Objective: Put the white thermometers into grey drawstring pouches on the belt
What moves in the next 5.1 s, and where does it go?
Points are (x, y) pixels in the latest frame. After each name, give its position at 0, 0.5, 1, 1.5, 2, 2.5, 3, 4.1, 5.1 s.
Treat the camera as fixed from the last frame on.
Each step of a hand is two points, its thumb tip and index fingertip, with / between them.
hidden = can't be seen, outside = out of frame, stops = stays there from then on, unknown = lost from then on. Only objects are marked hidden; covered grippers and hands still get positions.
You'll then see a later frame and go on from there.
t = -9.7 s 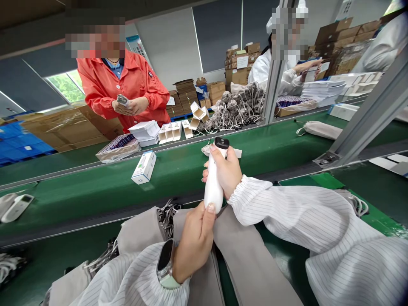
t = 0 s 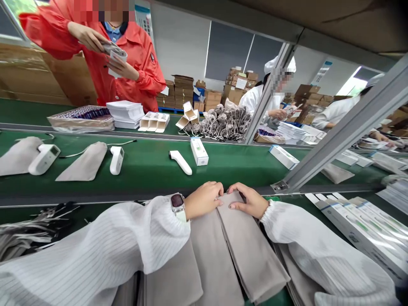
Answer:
white thermometer: (181, 162) (181, 162) (181, 162) (202, 156) (218, 151) hidden hidden hidden hidden
grey drawstring pouch: (250, 245) (247, 247) (244, 243) (238, 237) (217, 211) (200, 198) (237, 170) hidden (270, 164)
white thermometer: (116, 160) (116, 160) (116, 160) (116, 160) (116, 160) (116, 160) (116, 160) (226, 155) hidden
grey drawstring pouch: hidden hidden hidden hidden hidden (233, 230) (233, 230) (244, 233) (212, 220)
left hand: (223, 201)/(223, 197) (218, 199)/(218, 203) (219, 194)/(217, 201) (228, 197)/(224, 204) (209, 163)/(212, 172) (200, 150)/(204, 167) (231, 209)/(229, 197) (223, 196)/(220, 197) (215, 169)/(212, 176)
right hand: (229, 206)/(229, 195) (224, 203)/(225, 197) (225, 200)/(228, 199) (203, 161)/(205, 149) (226, 137)/(218, 142) (223, 145)/(218, 152) (235, 154)/(241, 146) (232, 148)/(238, 133) (218, 156)/(214, 172)

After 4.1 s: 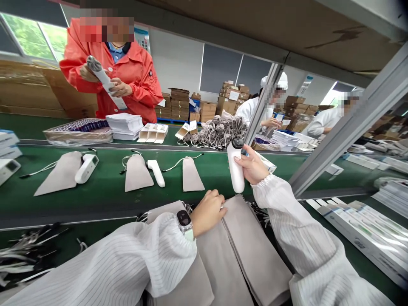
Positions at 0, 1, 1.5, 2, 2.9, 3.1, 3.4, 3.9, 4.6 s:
grey drawstring pouch: (255, 247) (226, 234) (228, 225) (251, 176) (255, 177) stops
white thermometer: (156, 173) (156, 173) (156, 173) (156, 173) (222, 169) (222, 164) (219, 175) hidden hidden
grey drawstring pouch: hidden hidden hidden (221, 250) (214, 258) (213, 254) (217, 254) (207, 242) (242, 178)
left hand: (227, 207)/(224, 208) (220, 179)/(217, 187) (215, 168)/(213, 186) (206, 225)/(208, 224) (204, 229)/(197, 221) (208, 209)/(203, 212) (215, 201)/(206, 205) (206, 190)/(198, 193) (212, 230)/(208, 229)
right hand: (235, 158)/(239, 143) (222, 166)/(218, 182) (233, 161)/(224, 168) (251, 160)/(261, 151) (219, 172)/(224, 162) (230, 155)/(237, 145) (226, 155)/(221, 157) (228, 160)/(222, 175) (240, 159)/(245, 153)

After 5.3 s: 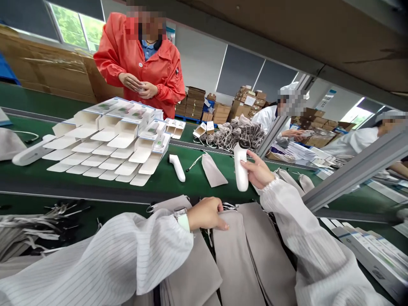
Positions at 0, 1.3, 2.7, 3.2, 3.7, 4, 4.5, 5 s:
white thermometer: (241, 167) (310, 170) hidden hidden hidden hidden hidden hidden
grey drawstring pouch: (235, 258) (252, 254) (282, 234) (285, 189) hidden hidden hidden hidden
white thermometer: (177, 167) (177, 167) (177, 167) (177, 167) (270, 177) (329, 160) (280, 174) (274, 176)
grey drawstring pouch: hidden hidden hidden (315, 260) (315, 260) (315, 260) (315, 260) (291, 259)
left hand: (231, 230)/(223, 214) (239, 211)/(242, 213) (275, 193)/(267, 214) (246, 214)/(240, 215) (237, 222)/(237, 223) (262, 211)/(257, 206) (251, 221)/(253, 207) (262, 216)/(259, 212)
right hand: (239, 161)/(244, 150) (290, 164)/(298, 147) (283, 182)/(264, 178) (286, 176)/(294, 172) (262, 174)/(262, 173) (297, 159)/(298, 148) (281, 157)/(287, 140) (280, 153)/(279, 149)

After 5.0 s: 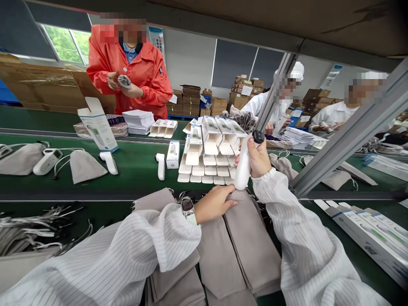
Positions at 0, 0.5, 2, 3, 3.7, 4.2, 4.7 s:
white thermometer: (245, 162) (218, 172) hidden hidden hidden hidden hidden
grey drawstring pouch: (252, 238) (199, 226) hidden hidden hidden hidden hidden
grey drawstring pouch: hidden hidden (166, 241) (151, 239) (136, 240) hidden hidden
white thermometer: (109, 162) (109, 162) (109, 162) (109, 162) (109, 162) (109, 162) (122, 156)
left hand: (238, 202)/(237, 199) (221, 172)/(220, 175) (161, 208)/(165, 201) (153, 201)/(152, 209) (128, 188)/(137, 199) (159, 212)/(163, 208) (151, 210)/(152, 217)
right hand: (249, 138)/(252, 135) (224, 151)/(220, 169) unknown

